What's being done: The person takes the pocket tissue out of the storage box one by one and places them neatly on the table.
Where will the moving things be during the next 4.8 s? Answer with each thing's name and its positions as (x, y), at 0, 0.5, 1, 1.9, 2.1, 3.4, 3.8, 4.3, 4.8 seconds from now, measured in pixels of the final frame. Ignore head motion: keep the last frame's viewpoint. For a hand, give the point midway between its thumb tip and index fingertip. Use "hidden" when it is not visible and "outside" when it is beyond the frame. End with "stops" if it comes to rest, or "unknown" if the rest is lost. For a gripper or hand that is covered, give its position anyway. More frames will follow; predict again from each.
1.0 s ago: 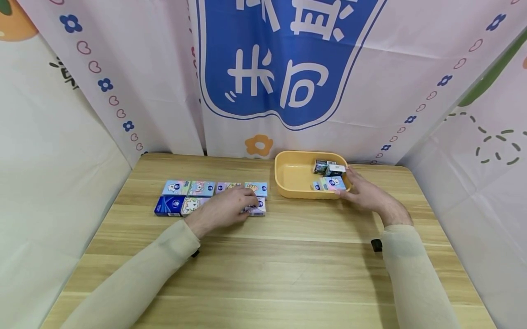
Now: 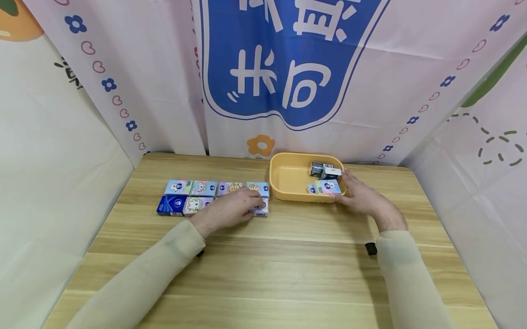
dark teal tissue pack: (332, 173) (332, 173) (332, 173) (332, 173) (333, 173) (327, 169) (318, 168) (302, 172) (284, 181)
left hand: (252, 211) (270, 204) (293, 192) (322, 174) (324, 173) (322, 168) (312, 167) (296, 172) (278, 179)

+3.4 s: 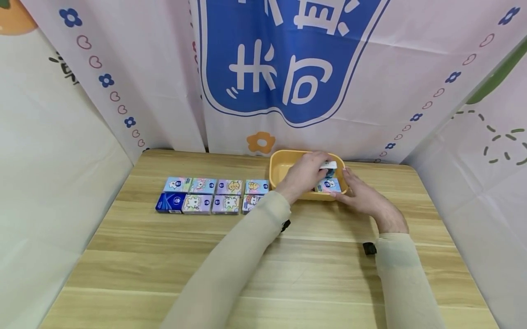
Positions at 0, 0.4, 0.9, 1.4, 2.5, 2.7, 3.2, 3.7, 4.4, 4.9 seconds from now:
dark teal tissue pack: (328, 168) (318, 167) (302, 171) (283, 180) (247, 212) (242, 216) (237, 226) (230, 225) (226, 228) (226, 225)
left hand: (323, 166) (313, 165) (297, 170) (278, 178) (243, 208) (238, 213) (229, 222) (217, 227) (215, 237) (216, 233)

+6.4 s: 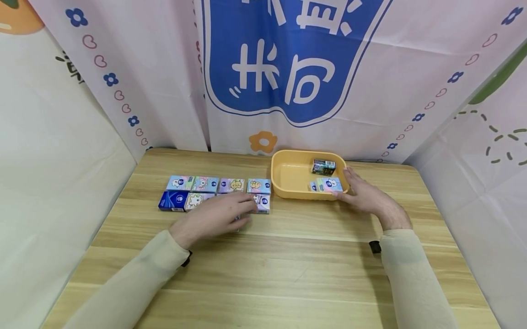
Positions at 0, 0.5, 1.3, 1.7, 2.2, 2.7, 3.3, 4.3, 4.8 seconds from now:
light blue tissue pack: (329, 184) (329, 184) (329, 184) (329, 184) (330, 184) (328, 182) (308, 180) (276, 204) (266, 217)
left hand: (248, 216) (276, 201) (312, 183) (319, 179) (321, 180) (319, 178) (299, 177) (268, 202) (259, 215)

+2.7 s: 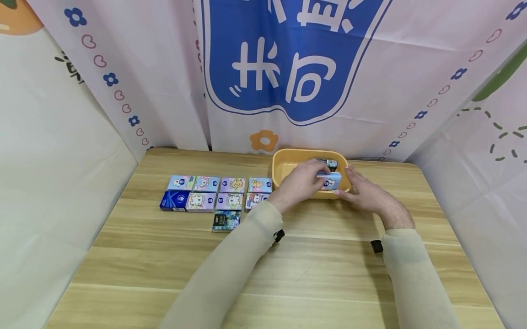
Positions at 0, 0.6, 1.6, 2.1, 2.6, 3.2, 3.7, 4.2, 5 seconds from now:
light blue tissue pack: (329, 181) (309, 179) (277, 204) (268, 216) (261, 222) (260, 219) stops
left hand: (320, 177) (301, 177) (269, 202) (260, 215) (253, 220) (252, 219) (254, 222) (274, 212) (304, 188)

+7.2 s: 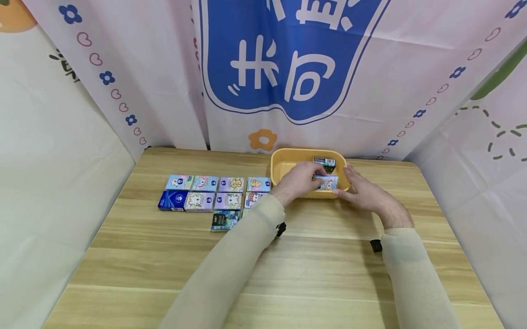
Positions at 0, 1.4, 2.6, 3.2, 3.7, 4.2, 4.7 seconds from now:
blue and pink tissue pack: (326, 183) (302, 205) (284, 219) stops
left hand: (318, 179) (293, 202) (278, 212) (278, 204) (277, 193) (271, 190) (272, 190)

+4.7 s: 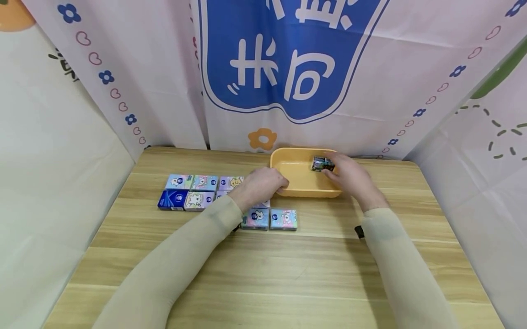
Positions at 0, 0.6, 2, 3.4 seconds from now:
black and green tissue pack: (323, 164) (320, 165) (320, 187) (309, 219)
right hand: (316, 163) (313, 164) (313, 188) (301, 222)

